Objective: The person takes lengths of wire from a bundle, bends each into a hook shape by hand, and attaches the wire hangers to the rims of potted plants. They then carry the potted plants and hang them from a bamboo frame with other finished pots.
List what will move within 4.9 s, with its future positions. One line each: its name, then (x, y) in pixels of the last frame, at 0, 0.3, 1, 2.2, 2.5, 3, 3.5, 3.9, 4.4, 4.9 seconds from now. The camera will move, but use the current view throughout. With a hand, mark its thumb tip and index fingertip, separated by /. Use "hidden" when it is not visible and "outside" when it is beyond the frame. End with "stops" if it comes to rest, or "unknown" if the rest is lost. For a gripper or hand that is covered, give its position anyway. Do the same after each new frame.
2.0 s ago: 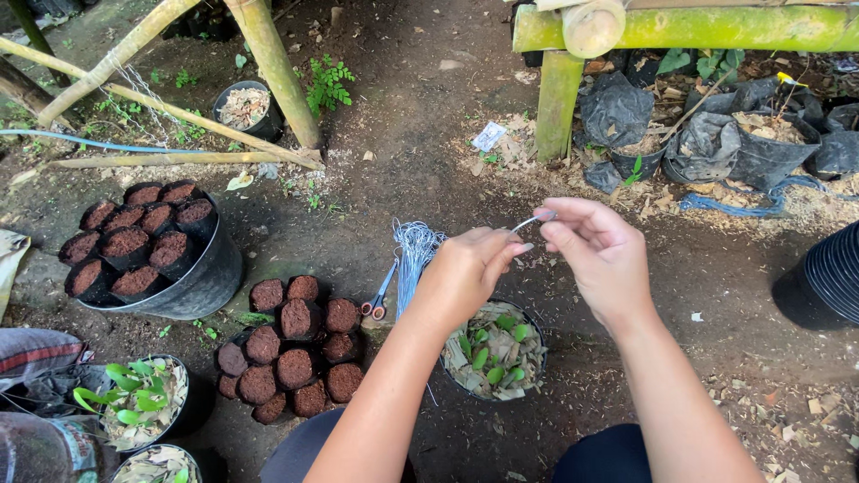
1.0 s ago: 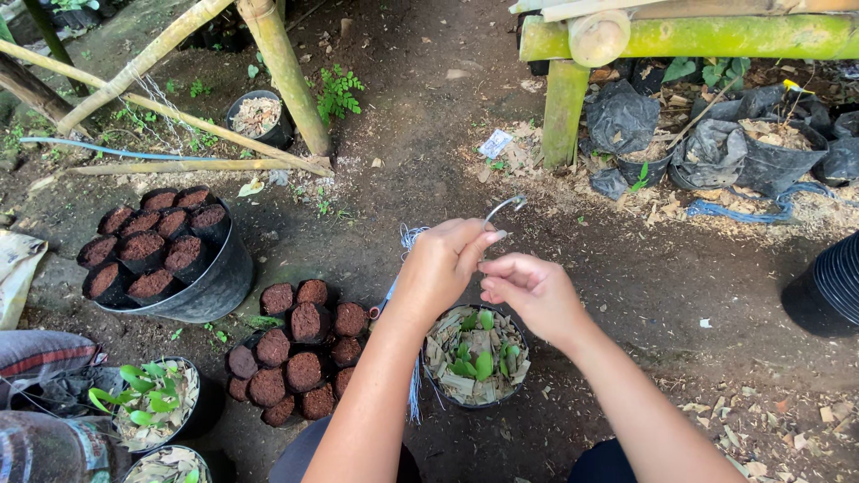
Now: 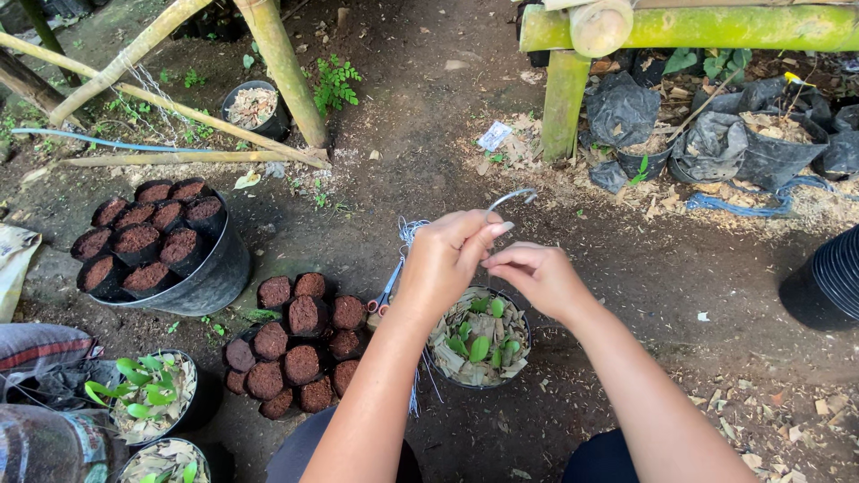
black pot with green seedlings and wood chips: (479, 338) (474, 346) (456, 329) (473, 346) (488, 341) (483, 356) (494, 326) (522, 329) (500, 345) (492, 339)
wire hanger with hook: (506, 199) (510, 196) (469, 176) (519, 210) (522, 209) (516, 204) (546, 184) (565, 175) (553, 190) (509, 195)
left hand: (499, 230)/(501, 222) (498, 229)/(498, 221) (467, 212)/(462, 206) (503, 245)/(507, 235) (507, 248)/(511, 237) (517, 238)/(513, 231) (499, 252)/(498, 222) (535, 265)/(537, 240) (536, 270)/(535, 248) (517, 250)/(520, 240)
right hand: (493, 275)/(487, 267) (484, 287)/(478, 278) (503, 310)/(495, 317) (498, 267)/(494, 262) (496, 272)/(497, 263) (539, 239)/(528, 223) (544, 199)/(542, 202) (577, 187)/(574, 197) (572, 192)/(571, 203) (532, 205)/(525, 204)

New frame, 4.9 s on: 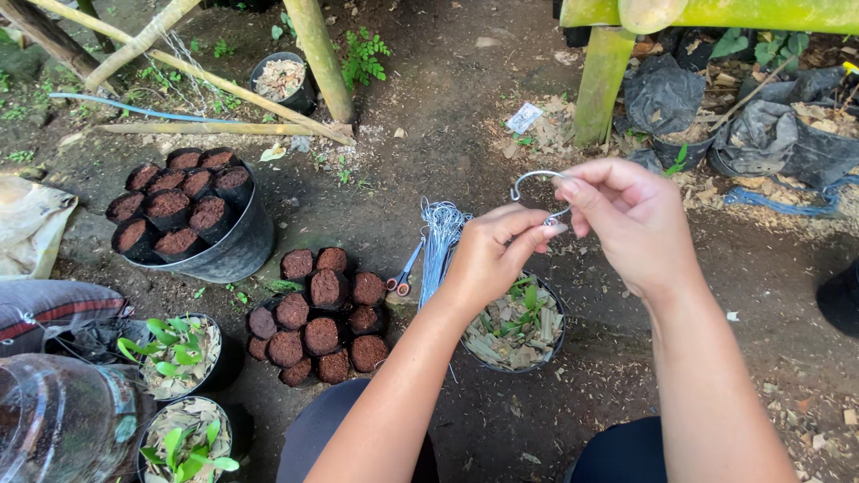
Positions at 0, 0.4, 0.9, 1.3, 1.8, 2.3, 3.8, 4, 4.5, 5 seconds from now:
black pot with green seedlings and wood chips: (515, 323) (518, 329) (502, 324) (486, 326) (470, 334) (423, 351) outside outside outside outside
wire hanger with hook: (544, 176) (540, 180) (539, 165) (526, 157) (489, 178) (416, 176) outside hidden hidden hidden
left hand: (548, 233)/(551, 224) (554, 233)/(556, 222) (538, 219)/(540, 209) (525, 217)/(525, 205) (506, 244)/(500, 232) (449, 250)/(444, 225) outside outside outside outside
right hand: (568, 186)/(561, 186) (567, 188)/(556, 183) (548, 256)/(538, 242) (526, 254)/(525, 244) (516, 189)/(505, 186) (452, 186)/(441, 184) outside unknown

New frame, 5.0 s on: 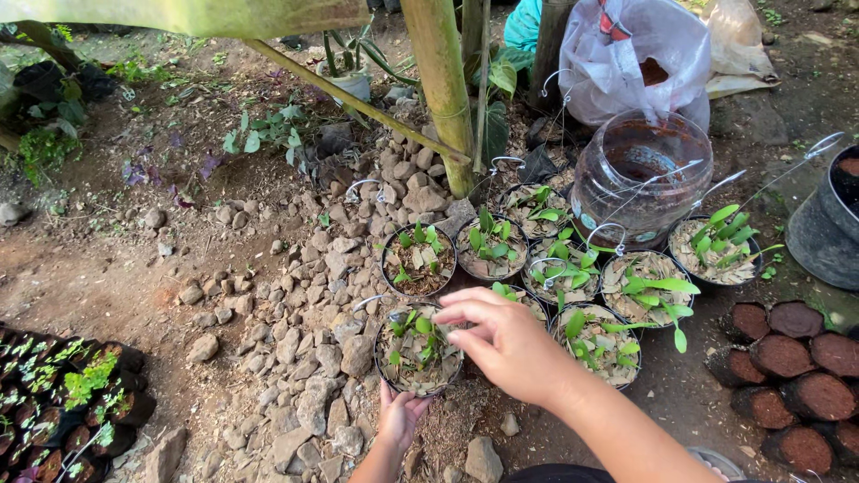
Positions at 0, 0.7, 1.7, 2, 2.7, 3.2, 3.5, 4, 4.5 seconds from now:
black pot with green seedlings and wood chips: (419, 350) (424, 336) (429, 338) (428, 338) (447, 354) (443, 357) (445, 354) (428, 353) (426, 355)
left hand: (413, 389)/(384, 366) (421, 372)/(397, 348) (411, 366)/(408, 345) (410, 360)/(410, 346) (452, 363)/(454, 351) (451, 367)/(449, 342) (428, 378)/(423, 348) (402, 362)/(401, 345) (392, 365)/(359, 358)
right hand: (459, 336)/(441, 321) (559, 335)/(545, 322) (578, 343)/(565, 330) (577, 349)/(563, 335) (620, 379)/(608, 362) (626, 383)/(613, 365) (627, 374)/(613, 356) (620, 366)/(608, 347) (643, 369)/(629, 350)

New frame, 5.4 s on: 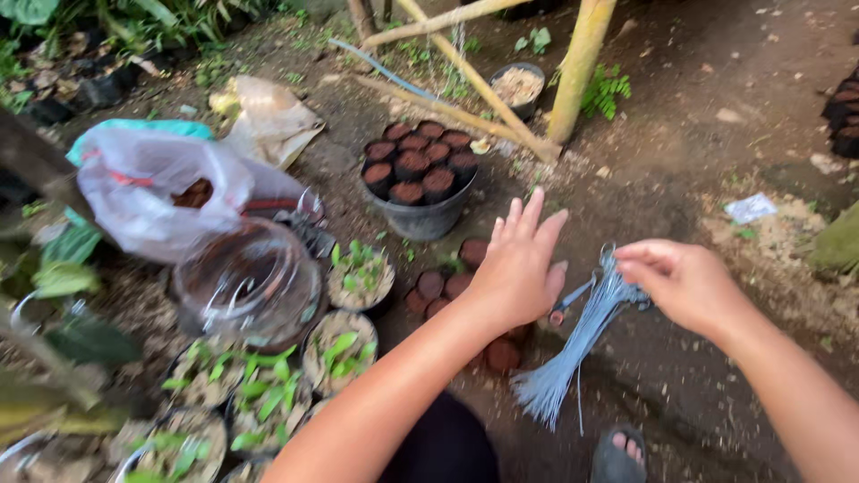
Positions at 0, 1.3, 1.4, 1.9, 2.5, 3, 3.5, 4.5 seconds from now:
left hand: (559, 271)/(559, 213) (563, 162)/(555, 148) (561, 162)/(553, 151) (564, 161)/(558, 154) (553, 171)/(547, 165) (555, 180)/(548, 174) (611, 241)/(603, 225) (733, 474)/(751, 440)
right hand: (626, 268)/(619, 255) outside outside outside outside outside (643, 128)/(648, 110) (848, 472)/(840, 445)

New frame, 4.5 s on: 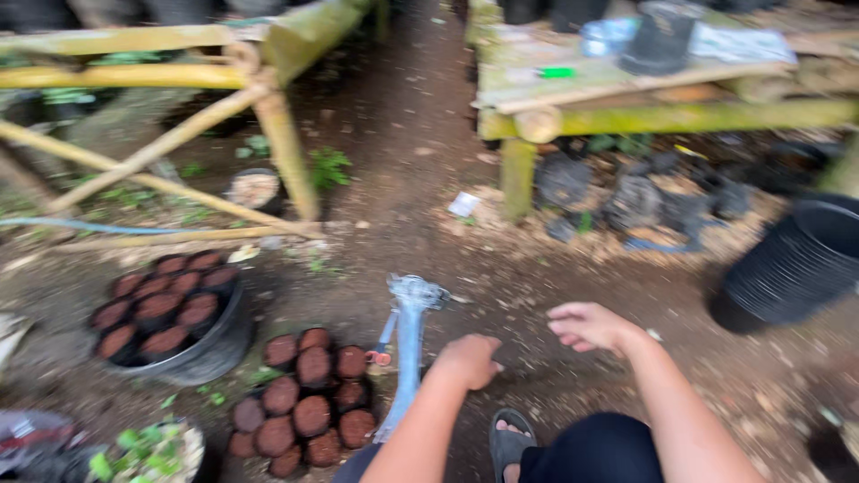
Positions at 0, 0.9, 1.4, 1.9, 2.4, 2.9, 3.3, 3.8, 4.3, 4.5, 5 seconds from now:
black pot with green seedlings and wood chips: hidden hidden hidden hidden (533, 314) (478, 302) (482, 301) (491, 297) stops
left hand: (504, 368)/(502, 339) (585, 390)/(591, 366) (562, 378)/(566, 357) (535, 370)/(537, 349) (507, 373)/(494, 361) (477, 372)/(469, 351) (465, 359)/(454, 341) (424, 326)/(421, 306) (428, 347)/(416, 332) (445, 342)/(436, 326) (445, 321)/(435, 320)
right hand: (539, 319)/(535, 307) (784, 370)/(794, 378) unknown

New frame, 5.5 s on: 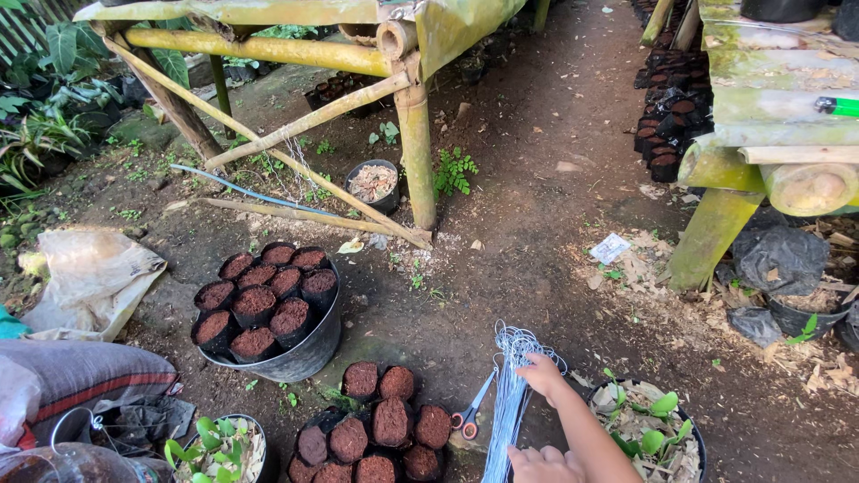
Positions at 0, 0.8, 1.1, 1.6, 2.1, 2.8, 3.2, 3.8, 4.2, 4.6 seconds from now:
wire hanger with hook: hidden hidden (527, 351) (536, 321) (554, 305) (526, 332) (517, 364) (518, 369) (519, 349) (526, 366)
bundle of wire hangers: (509, 396) (509, 396) (509, 396) (509, 396) (509, 396) (509, 396) (509, 396) (525, 454) (527, 453) (516, 479)
left hand: (572, 463)/(561, 452) (580, 473)/(569, 460) (581, 477)/(571, 462) outside/(579, 469) outside (560, 413)/(540, 371) (538, 372)/(540, 350) (532, 375)/(547, 363) (522, 372)/(541, 357) (519, 386)/(540, 380)
right hand: (500, 362)/(513, 341) (514, 341)/(512, 343) (507, 342)/(507, 331) (531, 320)/(532, 306) (563, 296)/(558, 289) (534, 330)/(527, 329) (539, 391)/(541, 398) outside/(543, 475) outside outside

